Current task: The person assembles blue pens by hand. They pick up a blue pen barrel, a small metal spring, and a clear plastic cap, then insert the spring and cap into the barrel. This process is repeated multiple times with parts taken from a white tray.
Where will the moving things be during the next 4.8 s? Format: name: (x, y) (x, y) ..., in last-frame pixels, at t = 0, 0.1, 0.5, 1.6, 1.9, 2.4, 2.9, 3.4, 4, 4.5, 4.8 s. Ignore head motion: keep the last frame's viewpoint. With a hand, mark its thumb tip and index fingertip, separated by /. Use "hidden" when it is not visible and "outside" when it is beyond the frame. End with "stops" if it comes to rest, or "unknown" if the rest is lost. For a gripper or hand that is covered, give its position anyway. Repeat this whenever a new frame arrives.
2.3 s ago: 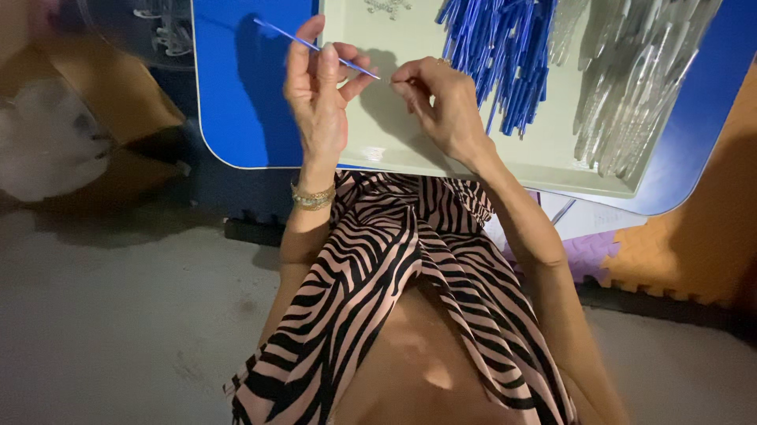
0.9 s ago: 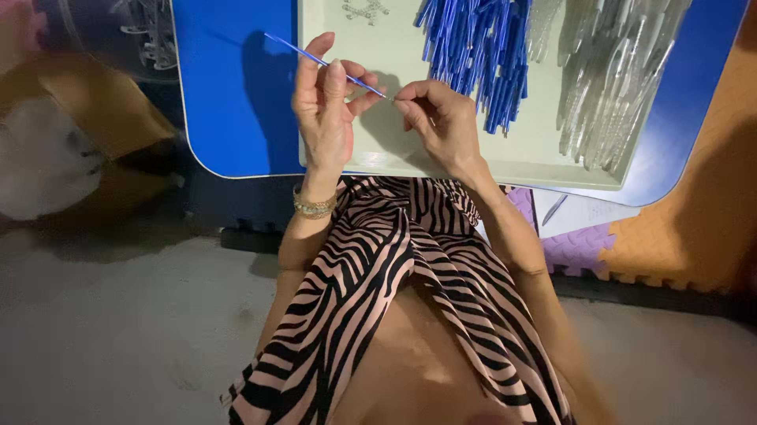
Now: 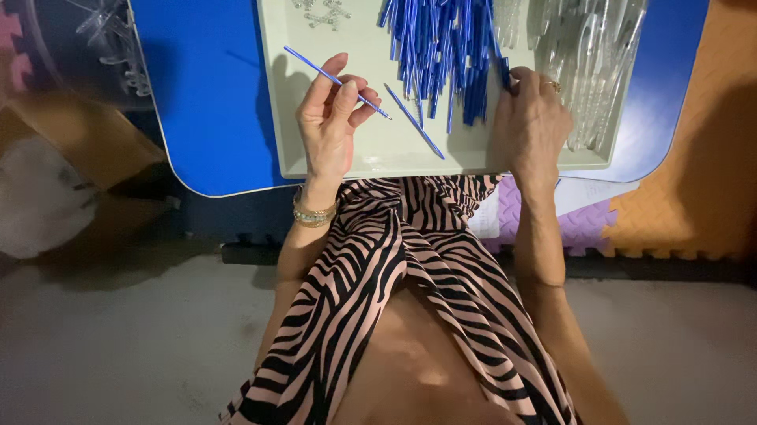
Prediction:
thin blue ink refill: (337, 83) (339, 83) (348, 84) (316, 55) (372, 82) hidden hidden hidden hidden hidden hidden
clear pen barrel with white clip: hidden hidden hidden (419, 108) (401, 106) (392, 105) (408, 89) (436, 105) (435, 110) (440, 122) (440, 125)
blue pen plunger tube: hidden hidden hidden hidden hidden (503, 75) (433, 116) (508, 59) (490, 77) stops
left hand: (353, 86)/(348, 59) (355, 87)/(349, 60) (365, 90)/(361, 63) (342, 69)/(334, 32) (392, 100)/(379, 55) (391, 96)/(395, 52) (435, 98)/(435, 87) (442, 121)/(448, 81) (438, 122)/(447, 81) (449, 138)/(457, 92) (445, 142)/(452, 106)
right hand: (511, 91)/(515, 77) (503, 91)/(514, 74) (518, 17)/(530, 13) (461, 133)/(459, 123) (433, 139)/(431, 129) (506, 90)/(509, 79) (431, 128)/(435, 123) (498, 64)/(532, 21) (483, 78)/(511, 48) (481, 86)/(501, 48) (481, 90)/(493, 59)

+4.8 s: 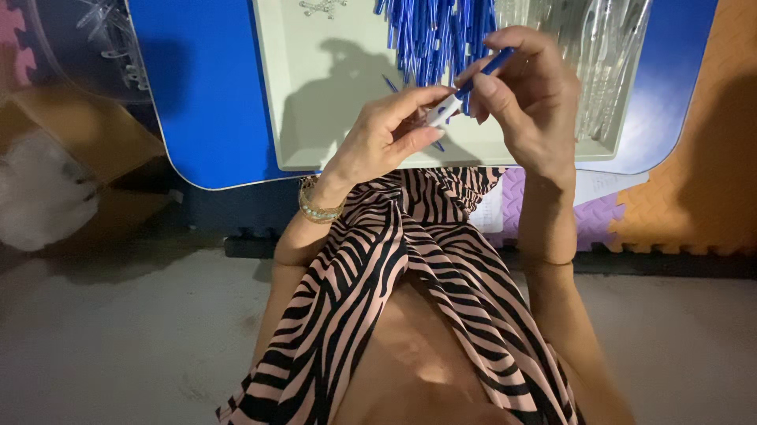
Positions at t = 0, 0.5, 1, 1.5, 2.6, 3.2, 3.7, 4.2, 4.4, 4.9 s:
clear pen barrel with white clip: (438, 116) (438, 111) (438, 111) (437, 111) (430, 123) (433, 124) (431, 125) (433, 128) stops
blue pen plunger tube: (486, 71) (484, 70) (475, 71) (463, 84) (481, 83) (472, 98) (466, 101) (464, 107) (472, 105) (488, 100)
left hand: (442, 133)/(449, 96) (437, 130)/(448, 90) (435, 132)/(445, 88) (431, 127)/(452, 95) (425, 139)/(444, 96) (424, 141)/(446, 100) (424, 141)/(445, 103) (428, 144)/(447, 104) stops
right hand: (478, 78)/(490, 45) (482, 70)/(493, 47) (476, 73)/(486, 57) (474, 81)/(462, 79) (524, 53)/(511, 50) (483, 85)/(489, 71) (478, 89)/(485, 77) (476, 91)/(486, 80) (491, 90)/(499, 78) (512, 84)/(526, 72)

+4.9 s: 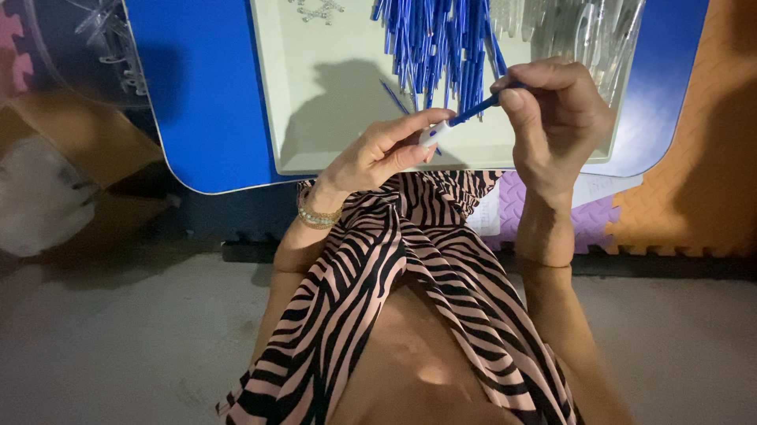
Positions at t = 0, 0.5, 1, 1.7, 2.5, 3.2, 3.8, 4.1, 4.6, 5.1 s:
clear pen barrel with white clip: (431, 136) (433, 138) (434, 137) (431, 137) (423, 137) (414, 131) (423, 127) (416, 123) (222, 107) hidden
blue pen plunger tube: (484, 104) (479, 109) (474, 112) (488, 102) (484, 98) (480, 94) (450, 111) (440, 105) hidden hidden
left hand: (426, 152)/(446, 115) (431, 154)/(453, 117) (430, 151)/(452, 116) (430, 150)/(448, 114) (422, 151)/(437, 117) (417, 147)/(428, 110) (425, 142)/(435, 107) (419, 139)/(432, 107) (217, 105)/(209, 74) (117, 28)/(118, 37)
right hand: (507, 88)/(521, 77) (494, 95)/(503, 81) (485, 102)/(495, 89) (510, 87)/(520, 76) (499, 80)/(510, 67) (500, 82)/(515, 67) (456, 110)/(461, 104) (454, 108)/(446, 96) (473, 84)/(463, 85) (424, 131)/(434, 112)

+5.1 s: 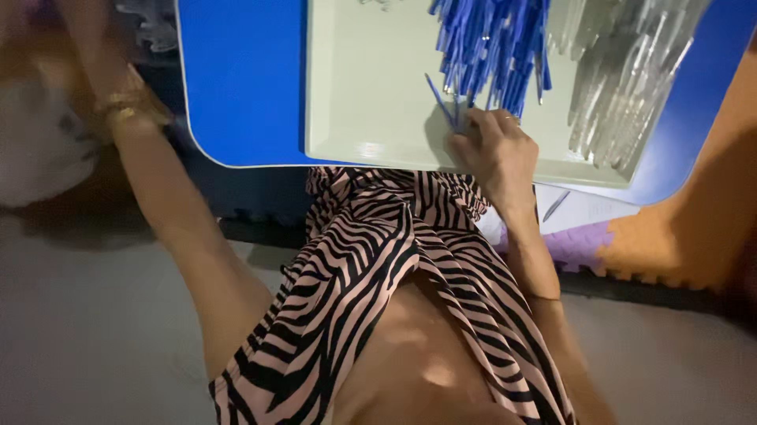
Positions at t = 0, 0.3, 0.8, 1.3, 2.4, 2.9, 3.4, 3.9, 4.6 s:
thin blue ink refill: (447, 111) (451, 116) (389, 92) (308, 62) (403, 107) (355, 58) (393, 54) (398, 56) (380, 37)
small metal spring: hidden hidden hidden hidden (435, 59) (435, 57) (421, 66) (419, 68) (434, 70)
left hand: outside outside/(214, 1) (374, 73)/(380, 64) (284, 50)/(288, 31) (407, 105)/(427, 65) (387, 65)/(404, 62) (420, 86)/(424, 74) (415, 84)/(422, 83) (395, 59)/(388, 82)
right hand: (454, 136)/(468, 118) (468, 134)/(469, 121) (445, 98)/(441, 92) (418, 5)/(417, 6) (442, 66)/(443, 53) (444, 56)/(444, 52) (426, 73)/(427, 60) (425, 74)/(426, 64) (444, 70)/(447, 73)

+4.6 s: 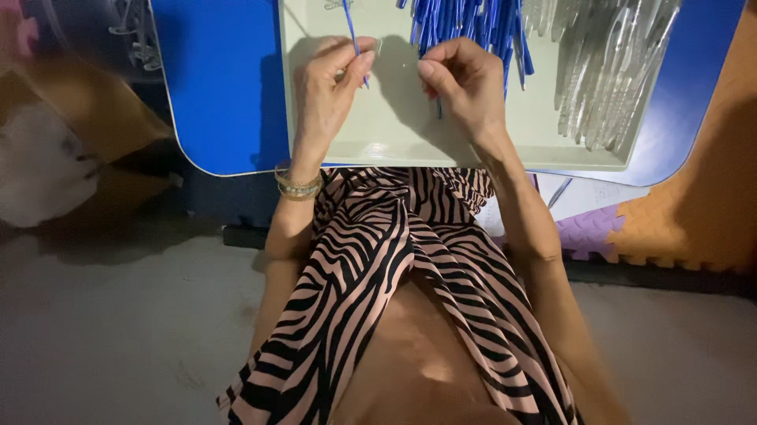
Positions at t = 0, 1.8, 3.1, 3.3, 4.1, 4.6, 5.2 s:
thin blue ink refill: (354, 35) (378, 39) (361, 35) (369, 38) (421, 105) hidden hidden
clear pen barrel with white clip: hidden hidden (431, 106) (419, 98) (417, 84) (418, 98) (445, 103)
blue pen plunger tube: hidden hidden hidden hidden hidden (508, 67) (530, 50)
small metal spring: (412, 64) (421, 84) hidden hidden hidden hidden hidden
left hand: (371, 57)/(367, 80) (398, 58)/(401, 26) (380, 49)/(382, 19) (390, 54)/(393, 24) (417, 72)/(420, 27) (433, 85)/(447, 48) (448, 107)/(467, 72)
right hand: (421, 64)/(425, 66) outside/(571, 11) (451, 124)/(451, 113) (438, 122)/(436, 113) (499, 82)/(510, 75) (514, 86)/(506, 82) (513, 74)/(526, 38)

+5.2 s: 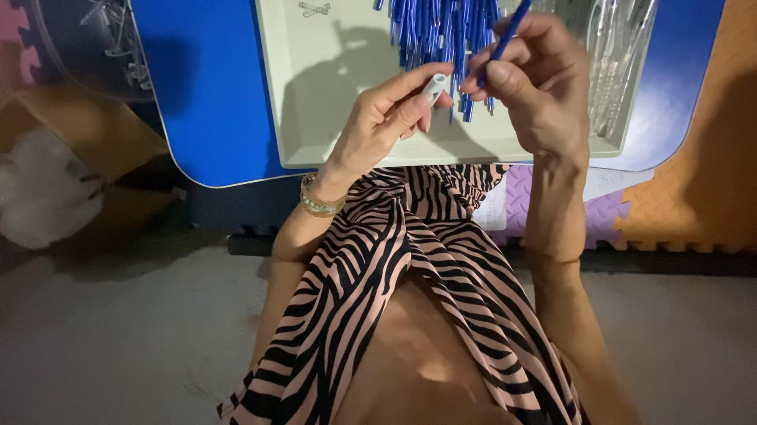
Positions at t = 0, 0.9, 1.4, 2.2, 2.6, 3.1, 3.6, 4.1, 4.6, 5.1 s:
clear pen barrel with white clip: (426, 100) (423, 107) (424, 112) (420, 125) (421, 127) (415, 122) (419, 123) (415, 123) (420, 125) (414, 124)
blue pen plunger tube: (504, 41) (503, 44) (484, 60) (472, 78) (468, 87) (444, 87) (455, 86) (445, 84) (455, 82) (453, 74)
left hand: (429, 104)/(445, 68) (435, 125)/(444, 80) (431, 124)/(443, 81) (428, 128)/(449, 98) (425, 132)/(443, 98) (421, 117)/(444, 93) (429, 116)/(453, 94) (420, 116)/(440, 87) (428, 113)/(454, 91) (415, 114)/(433, 87)
right hand: (489, 67)/(499, 29) (498, 56)/outside (486, 64)/(506, 20) (468, 80)/(483, 49) (461, 87)/(477, 67) (457, 92)/(449, 87) (457, 75)/(456, 77) (452, 80)/(448, 72) (456, 77)/(453, 73) (458, 69)/(451, 63)

